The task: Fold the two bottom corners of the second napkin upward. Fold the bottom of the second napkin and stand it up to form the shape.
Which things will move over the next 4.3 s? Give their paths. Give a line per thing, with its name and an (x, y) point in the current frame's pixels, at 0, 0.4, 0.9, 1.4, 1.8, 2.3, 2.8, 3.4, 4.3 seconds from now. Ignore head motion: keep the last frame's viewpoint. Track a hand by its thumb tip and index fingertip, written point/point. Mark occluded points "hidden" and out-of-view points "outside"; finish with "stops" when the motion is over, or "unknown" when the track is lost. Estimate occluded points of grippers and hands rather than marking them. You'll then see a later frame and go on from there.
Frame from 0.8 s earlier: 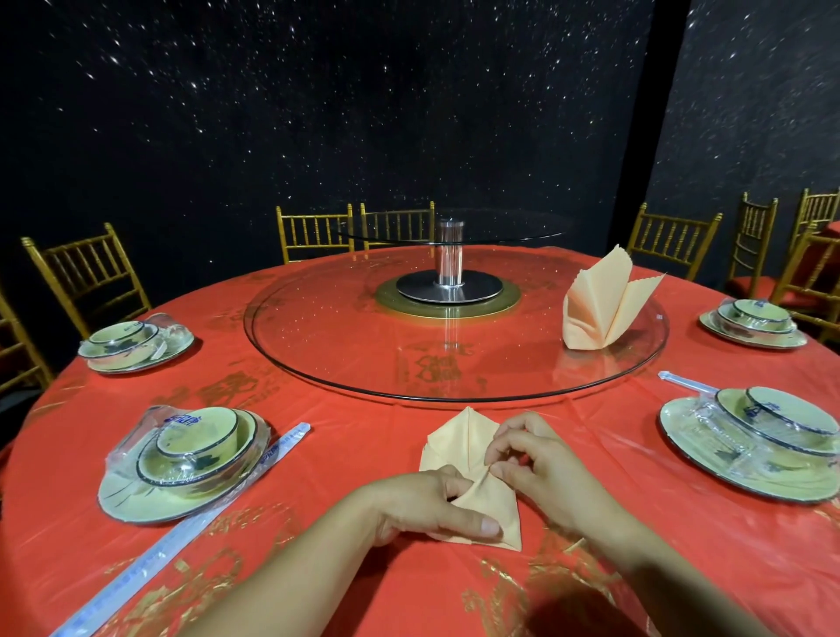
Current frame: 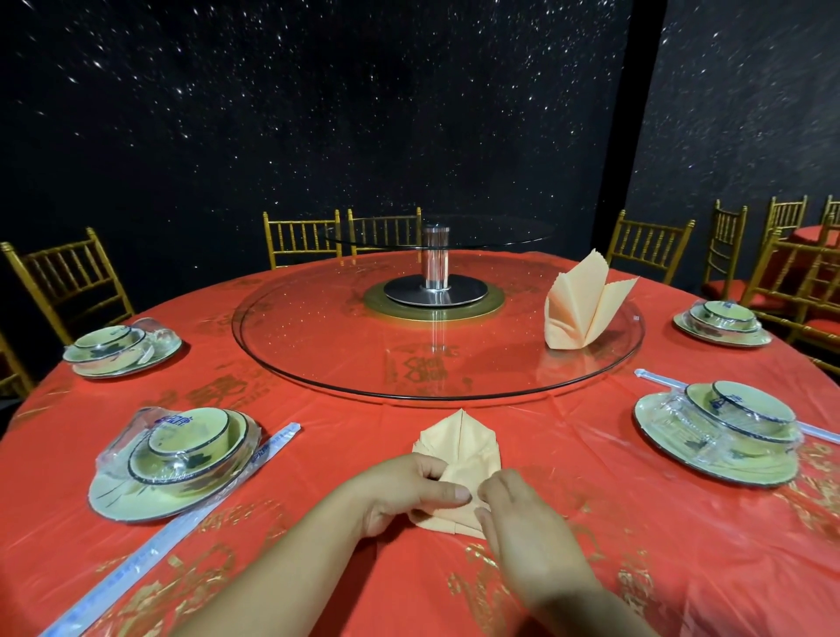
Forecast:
peach cloth napkin: (459, 470) (455, 471) (453, 474) (463, 433) (461, 431) (459, 430) (458, 433) (450, 429) (336, 314)
left hand: (473, 498)/(448, 495) (443, 513)/(416, 496) (426, 502)/(393, 509) (444, 472)/(442, 481) (417, 463)/(419, 455) (465, 467)/(432, 458) (408, 457)/(424, 462) (398, 442)/(419, 446) (286, 321)/(295, 323)
right hand: (464, 517)/(472, 492) (484, 619)/(493, 565) (465, 613)/(488, 562) (473, 464)/(480, 461) (486, 480)/(487, 465) (455, 468)/(482, 474) (513, 426)/(494, 440) (506, 433)/(487, 440) (368, 332)/(355, 330)

